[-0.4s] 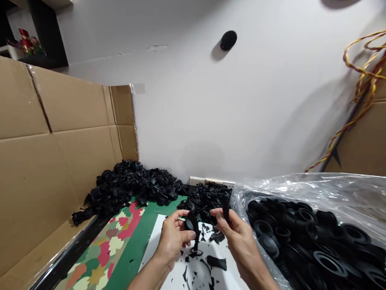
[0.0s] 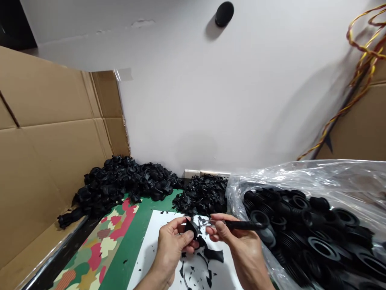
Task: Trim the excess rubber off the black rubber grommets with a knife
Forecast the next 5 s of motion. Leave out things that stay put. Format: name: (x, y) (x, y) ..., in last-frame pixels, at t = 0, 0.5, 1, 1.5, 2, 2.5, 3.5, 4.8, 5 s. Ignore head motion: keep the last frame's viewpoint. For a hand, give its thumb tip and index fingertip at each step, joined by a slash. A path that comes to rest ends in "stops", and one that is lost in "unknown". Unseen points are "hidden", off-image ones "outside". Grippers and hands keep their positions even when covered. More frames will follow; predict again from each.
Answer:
black-handled trimming knife: (236, 225) (229, 232) (214, 233) (227, 221) (229, 229) (229, 220) (190, 242) (214, 229) (211, 232)
black ribbed rubber grommet: (192, 230) (195, 234) (189, 234) (186, 230) (191, 230) (182, 226) (190, 234) (194, 235) (189, 236)
left hand: (197, 230)/(190, 220) (202, 239)/(193, 226) (195, 236)/(187, 224) (191, 231)/(183, 218) (195, 234)/(185, 224) (189, 227)/(181, 220) (190, 245)/(191, 228) (197, 238)/(187, 219) (196, 238)/(196, 229)
right hand: (214, 219)/(212, 218) (206, 228)/(206, 229) (202, 228)/(199, 232) (214, 217)/(216, 223) (205, 224)/(205, 227) (214, 219)/(214, 226) (203, 242)/(196, 241) (201, 224)/(200, 231) (197, 226)/(195, 234)

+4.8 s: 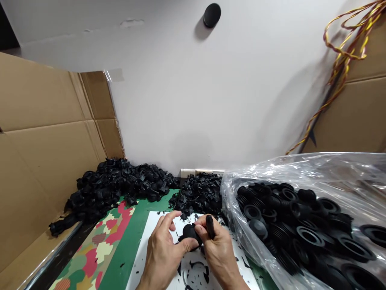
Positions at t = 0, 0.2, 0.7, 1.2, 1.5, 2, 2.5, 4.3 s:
black-handled trimming knife: (210, 226) (207, 230) (200, 212) (211, 215) (216, 219) (192, 235) (197, 231) (193, 244)
black ribbed rubber grommet: (191, 234) (186, 236) (190, 253) (186, 233) (182, 229) (179, 233) (182, 237) (171, 221)
left hand: (193, 237)/(183, 219) (193, 237)/(192, 228) (195, 254)/(201, 259) (192, 240)/(185, 224) (188, 230)/(181, 224) (178, 215)/(179, 235) (190, 238)/(191, 235) (168, 221)/(172, 213)
right hand: (197, 223)/(196, 230) (193, 226)/(192, 233) (197, 218)/(199, 225) (202, 215)/(202, 224) (202, 216)/(199, 218) (187, 234)/(182, 228) (191, 229)/(192, 238) (199, 237)/(193, 235)

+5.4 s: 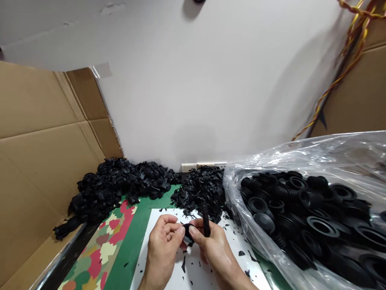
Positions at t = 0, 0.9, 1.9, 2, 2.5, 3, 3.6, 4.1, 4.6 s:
black ribbed rubber grommet: (188, 234) (190, 239) (191, 236) (191, 236) (190, 235) (190, 232) (187, 230) (186, 224) (189, 229)
left hand: (184, 225)/(177, 223) (180, 238)/(189, 250) (182, 234)/(188, 244) (182, 234)/(188, 247) (179, 232)/(182, 243) (183, 238)/(183, 221) (192, 241)/(189, 221) (182, 223)/(180, 219) (181, 231)/(188, 232)
right hand: (186, 226)/(191, 226) (188, 229)/(193, 226) (192, 224)/(194, 222) (191, 226)/(194, 222) (189, 224)/(193, 223) (190, 223)/(195, 225) (193, 217)/(193, 228) unknown

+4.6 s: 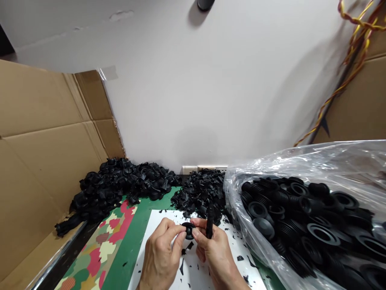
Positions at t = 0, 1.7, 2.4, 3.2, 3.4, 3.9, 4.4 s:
black-handled trimming knife: (210, 223) (208, 222) (208, 223) (227, 221) (233, 221) (228, 232) (223, 245)
black ribbed rubber grommet: (188, 230) (183, 233) (186, 233) (182, 237) (182, 236) (184, 239) (185, 240)
left hand: (180, 232)/(187, 234) (190, 240)/(188, 225) (185, 234)/(184, 228) (183, 235)/(187, 236) (184, 235)/(188, 236) (184, 236)/(189, 239) (185, 238)/(191, 242)
right hand: (189, 227)/(191, 221) (188, 223)/(191, 233) (189, 225)/(194, 239) unknown

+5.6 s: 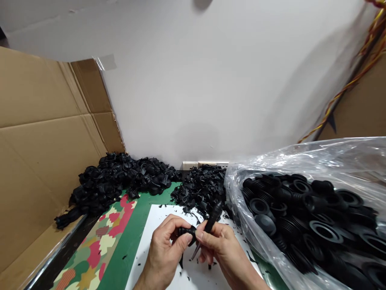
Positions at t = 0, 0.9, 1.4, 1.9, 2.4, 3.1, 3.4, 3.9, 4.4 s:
black-handled trimming knife: (209, 226) (229, 227) (223, 237) (242, 219) (231, 223) (219, 217) (204, 221) (223, 222) (201, 225)
black ribbed rubber grommet: (188, 234) (184, 235) (183, 238) (189, 239) (187, 237) (182, 231) (181, 230) (179, 235) (182, 236)
left hand: (189, 233)/(192, 231) (186, 235)/(189, 231) (191, 237)/(191, 236) (190, 243)/(191, 234) (190, 242)/(187, 233) (187, 237)/(180, 226) (187, 235)/(179, 227) (180, 238)/(184, 232) (180, 237)/(188, 233)
right hand: (193, 228)/(200, 239) (202, 228)/(202, 226) (195, 238)/(193, 238) (217, 216)/(217, 215) (211, 224)/(206, 225) (203, 223)/(200, 227) (191, 233)/(189, 231) (202, 226)/(200, 221) (195, 233)/(191, 233)

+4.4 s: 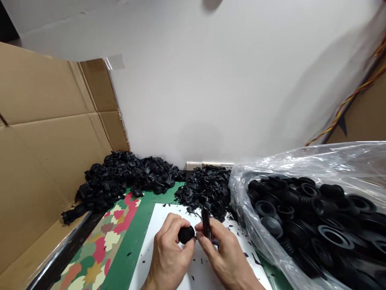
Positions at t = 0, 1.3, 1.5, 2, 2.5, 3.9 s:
black-handled trimming knife: (206, 224) (219, 211) (231, 211) (227, 234) (226, 245) (210, 228)
left hand: (185, 235)/(193, 232) (184, 236)/(187, 227) (182, 234)/(188, 228) (180, 235)/(189, 230) (188, 237)/(192, 232) (198, 231)/(190, 226)
right hand: (200, 232)/(195, 232) (210, 218)/(205, 217) (216, 212)/(208, 210) (202, 233)/(200, 233) (200, 235)/(196, 240) (197, 234)/(199, 241)

